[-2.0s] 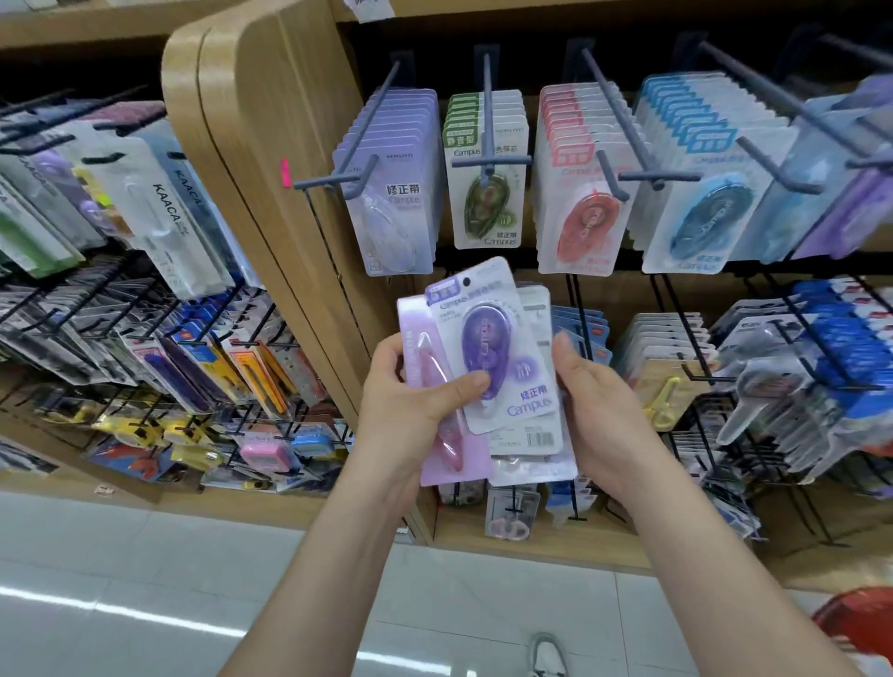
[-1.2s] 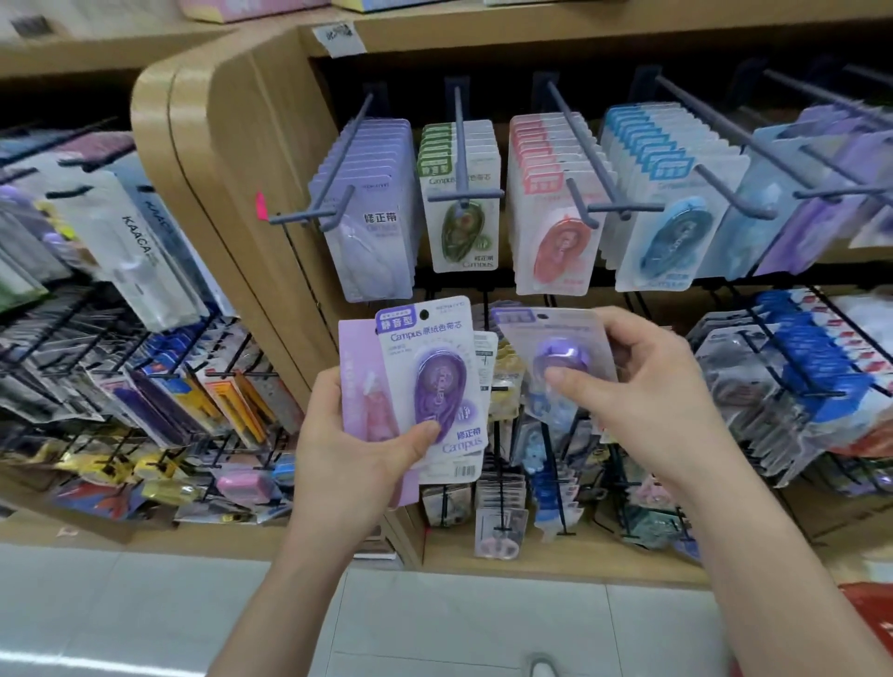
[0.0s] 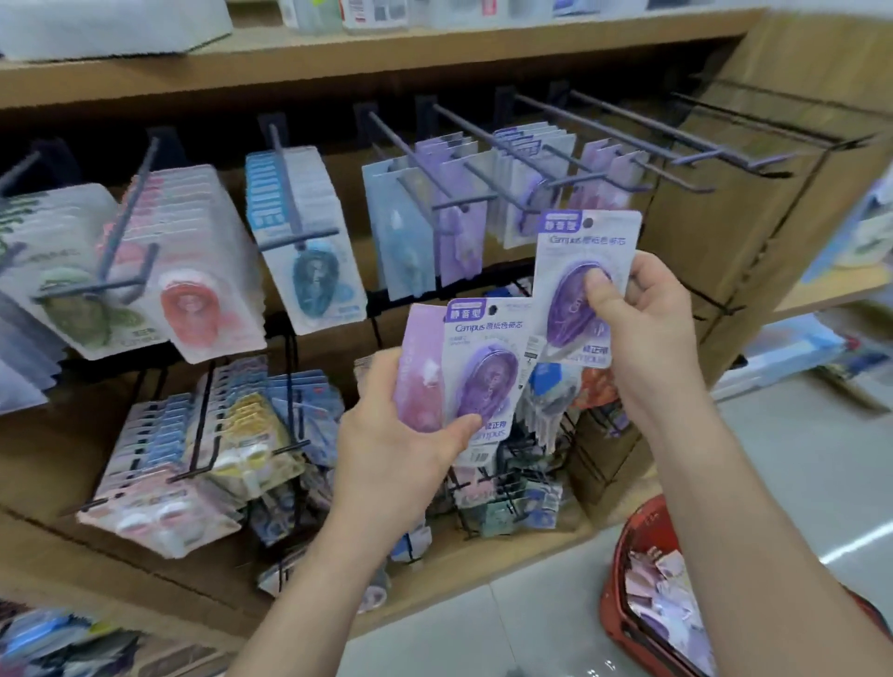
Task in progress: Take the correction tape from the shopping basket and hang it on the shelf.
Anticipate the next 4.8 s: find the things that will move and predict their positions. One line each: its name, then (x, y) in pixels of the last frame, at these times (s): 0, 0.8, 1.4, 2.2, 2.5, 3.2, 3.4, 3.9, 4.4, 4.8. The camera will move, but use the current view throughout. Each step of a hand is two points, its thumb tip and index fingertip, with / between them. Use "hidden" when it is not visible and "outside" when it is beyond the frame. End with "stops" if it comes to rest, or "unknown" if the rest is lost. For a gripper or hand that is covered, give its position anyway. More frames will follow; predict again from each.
purple correction tape on white card: (582, 289) (608, 240) (585, 196) (585, 196) (585, 196) hidden hidden hidden hidden hidden
purple correction tape on white card: (487, 373) (612, 309) (600, 297) (705, 243) (690, 238) (655, 188) stops
purple correction tape on white card: (486, 426) (584, 369) (601, 339) (661, 343) (661, 337) (662, 300) (691, 287) (628, 277) (639, 291) (658, 259)
slim pink correction tape pack: (423, 377) (510, 331) (518, 357) (554, 339) (568, 322) (571, 290) (562, 285) (600, 339) (586, 314) (581, 307)
left hand: (482, 416)/(437, 366) (568, 373)/(528, 317) (568, 357)/(517, 317) (578, 324)/(565, 310) (598, 313)/(583, 290) (597, 283)/(585, 273) (587, 271)/(566, 267) (620, 263)/(624, 295) (621, 255)/(610, 290) (604, 264)/(621, 251)
right hand: (590, 272)/(589, 261) (614, 234)/(605, 217) (604, 301)/(571, 294) (665, 290)/(657, 268) (658, 277)/(643, 268) (651, 277)/(641, 272) (683, 304)/(688, 268) (657, 331)/(637, 287) (641, 321)/(640, 284) (656, 277)/(658, 256)

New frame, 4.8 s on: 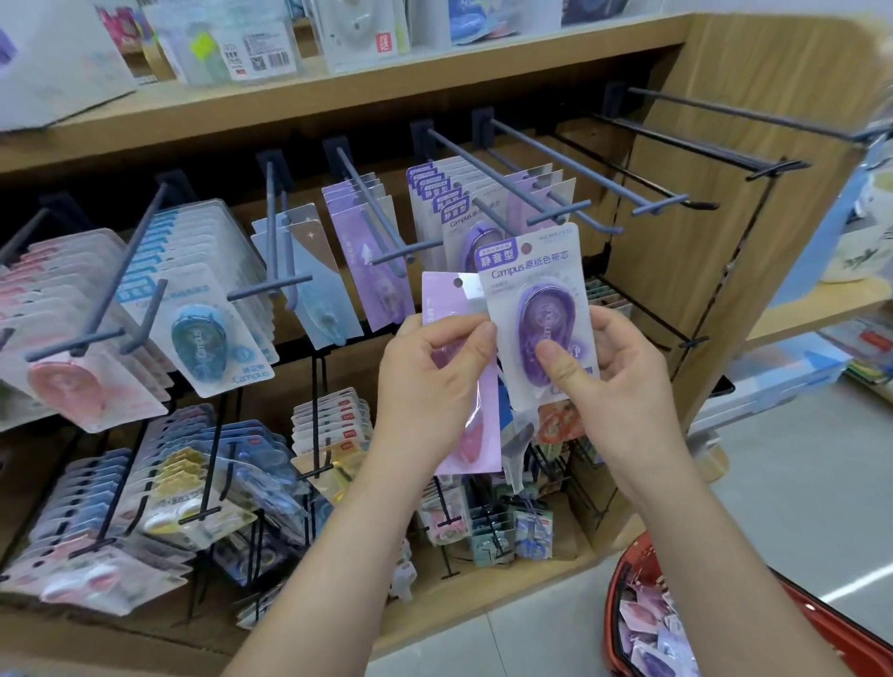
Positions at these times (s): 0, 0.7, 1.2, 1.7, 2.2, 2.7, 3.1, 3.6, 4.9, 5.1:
purple correction tape on white card: (543, 320) (529, 312) (480, 246) (472, 248) stops
slim pink correction tape pack: (463, 375) (460, 364) (444, 368) (519, 349) (600, 309) (596, 308) (554, 258) (537, 235) stops
left hand: (493, 323)/(502, 312) (487, 307)/(500, 304) (451, 349)/(397, 271) (534, 289)/(528, 284) (611, 237)/(620, 219) (590, 247)/(598, 219) (531, 311)/(545, 274) (561, 395)/(588, 394) outside/(661, 630) outside/(670, 647)
right hand: (541, 341)/(551, 313) (555, 331)/(542, 330) (509, 304)/(507, 275) (552, 384)/(534, 394) (617, 335)/(593, 358) (616, 343)/(598, 354) (593, 299)/(585, 298) (659, 442)/(643, 430) outside outside

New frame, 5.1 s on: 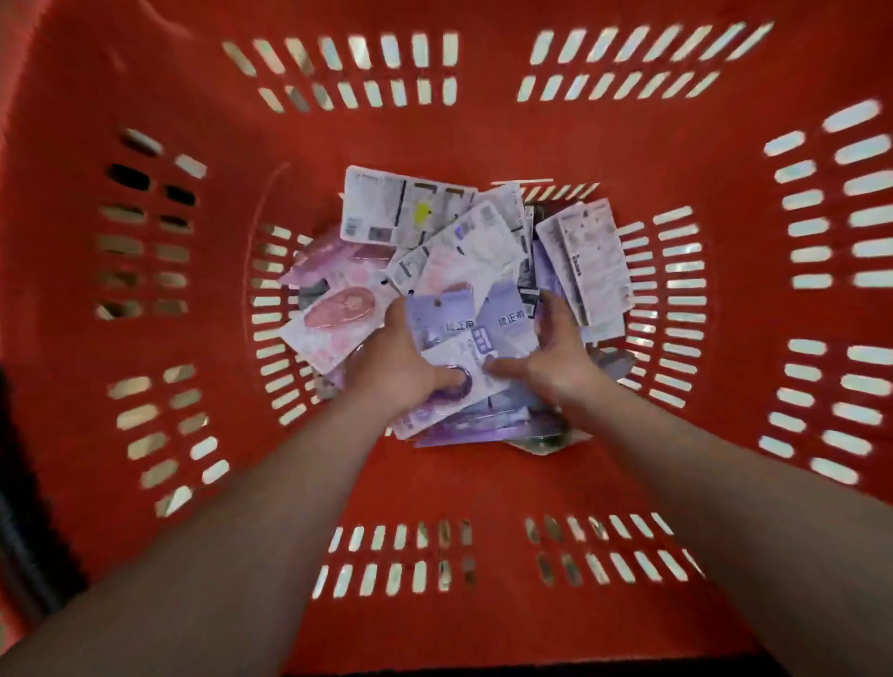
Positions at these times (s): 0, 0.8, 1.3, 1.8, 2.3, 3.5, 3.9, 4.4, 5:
lavender correction tape pack: (444, 328) (333, 310) (367, 353) (467, 441) hidden hidden hidden hidden hidden
pink correction tape on white card: (453, 272) (343, 247) (370, 273) (400, 24) hidden hidden hidden hidden hidden
purple correction tape on white card: (446, 381) (375, 322) (405, 352) (554, 316) hidden hidden hidden hidden hidden
lavender correction tape pack: (508, 335) (517, 326) (486, 281) hidden hidden hidden hidden hidden hidden
left hand: (474, 382)/(421, 314) (390, 302)/(364, 272) (420, 325)/(396, 298) (601, 184)/(529, 157) unknown
right hand: (476, 376)/(523, 305) (519, 297)/(523, 329) (507, 287)/(505, 290) (676, 130)/outside unknown

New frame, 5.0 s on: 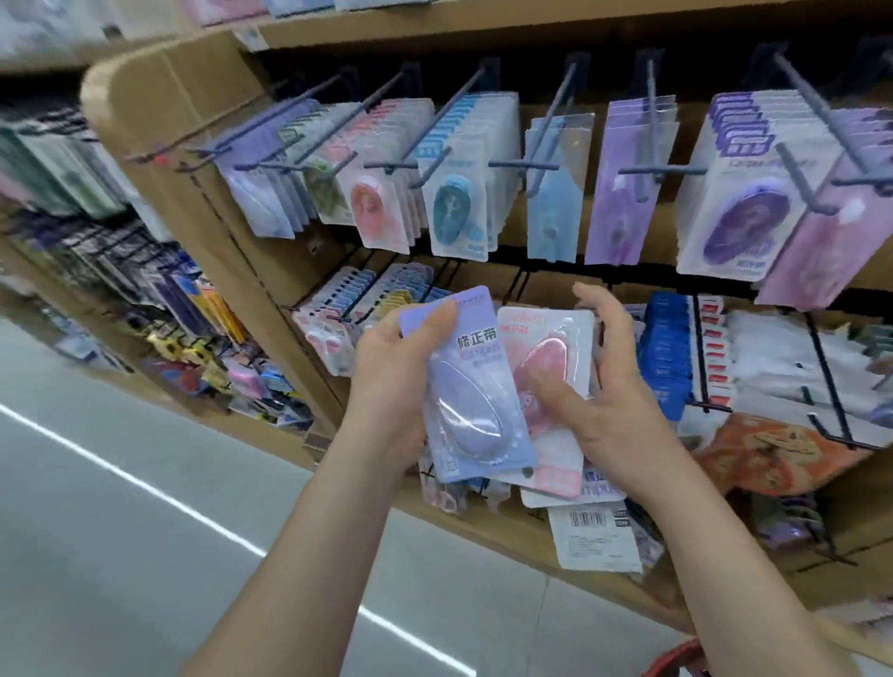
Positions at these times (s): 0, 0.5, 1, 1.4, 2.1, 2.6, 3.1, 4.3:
lavender correction tape pack: (467, 385) (383, 366) (291, 374) (241, 359) (201, 214) (221, 217) (243, 199) (240, 199)
pink correction tape on white card: (544, 395) (454, 403) (368, 334) (299, 333) (279, 283) (260, 277) (275, 268) (280, 270)
slim blue correction tape pack: (593, 523) (474, 507) (361, 429) (276, 424) (261, 358) (248, 346) (255, 343) (302, 375)
purple correction tape on white card: (575, 468) (467, 442) (373, 373) (299, 381) hidden hidden hidden (336, 311)
left hand: (448, 308)/(458, 312) (333, 320)/(343, 330) (252, 324)/(265, 325) (213, 312)/(217, 314) (171, 176)/(174, 181) (184, 175)/(195, 174) (225, 209)/(234, 227) (266, 260)/(285, 267)
right hand: (532, 356)/(569, 289) (440, 359)/(427, 340) (356, 311)/(352, 321) (275, 309)/(310, 288) (244, 275)/(301, 221) (234, 272)/(270, 213) (242, 263)/(291, 212) (336, 285)/(325, 274)

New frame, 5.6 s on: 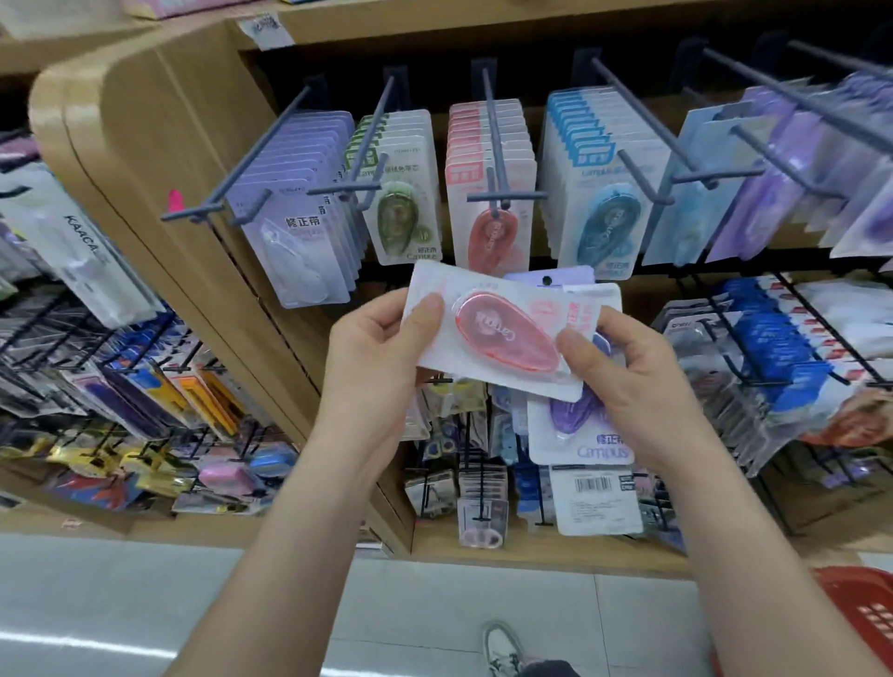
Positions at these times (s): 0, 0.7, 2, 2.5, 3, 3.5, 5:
pink correction tape on white card: (500, 331) (510, 294) (493, 230) stops
slim blue correction tape pack: (594, 489) (634, 504) (514, 425) (451, 379) (478, 381) (489, 407) (781, 307)
purple correction tape on white card: (578, 388) (597, 402) (587, 326) (519, 392) (529, 394) (553, 397) (886, 493)
lavender correction tape pack: (547, 286) (558, 378) (548, 298) hidden hidden hidden (793, 466)
left hand: (438, 303)/(457, 296) (492, 216)/(498, 203) (518, 433)/(520, 390) (399, 414)/(436, 396) (426, 430)/(473, 384) (482, 311)/(485, 311) (821, 181)/(827, 190)
right hand: (561, 338)/(543, 316) (556, 364)/(539, 362) (597, 281)/(599, 273) (513, 331)/(496, 324) (510, 330)/(492, 335) (503, 365)/(500, 369) (813, 419)/(808, 437)

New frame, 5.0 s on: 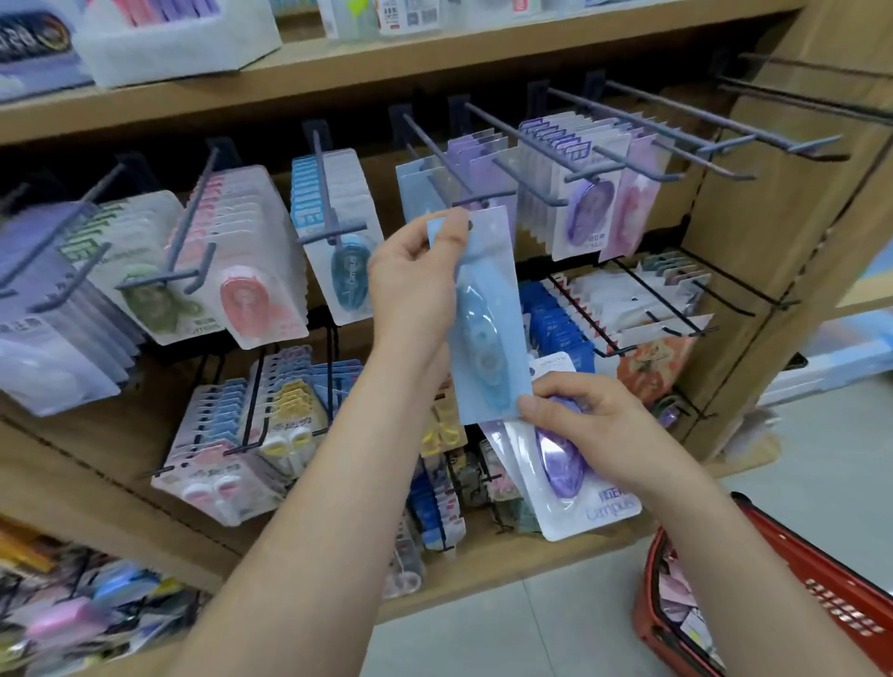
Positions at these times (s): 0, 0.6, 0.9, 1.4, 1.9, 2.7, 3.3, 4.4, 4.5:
slim blue correction tape pack: (483, 315) (477, 304) (451, 267) (432, 224) stops
purple correction tape on white card: (569, 449) (563, 428) (572, 387) (554, 360) (453, 348) (434, 325) (332, 384) (468, 330) (537, 315)
lavender correction tape pack: (509, 447) (508, 430) (526, 365) (538, 357) (550, 347) (497, 371) (419, 339) (489, 374) (542, 363)
left hand: (459, 217)/(471, 222) (478, 286)/(441, 247) (468, 308)/(443, 264) (539, 340)/(511, 305) (474, 357)/(455, 300) (463, 338)/(475, 345) (343, 390)/(260, 309) (462, 258)/(462, 262) (537, 246)/(542, 247)
right hand: (517, 403)/(514, 419) (522, 376)/(514, 390) (553, 332)/(548, 342) (544, 341)/(593, 263) (563, 347)/(557, 308) (512, 411)/(508, 382) (426, 370)/(391, 350) (488, 353)/(490, 383) (557, 328)/(540, 364)

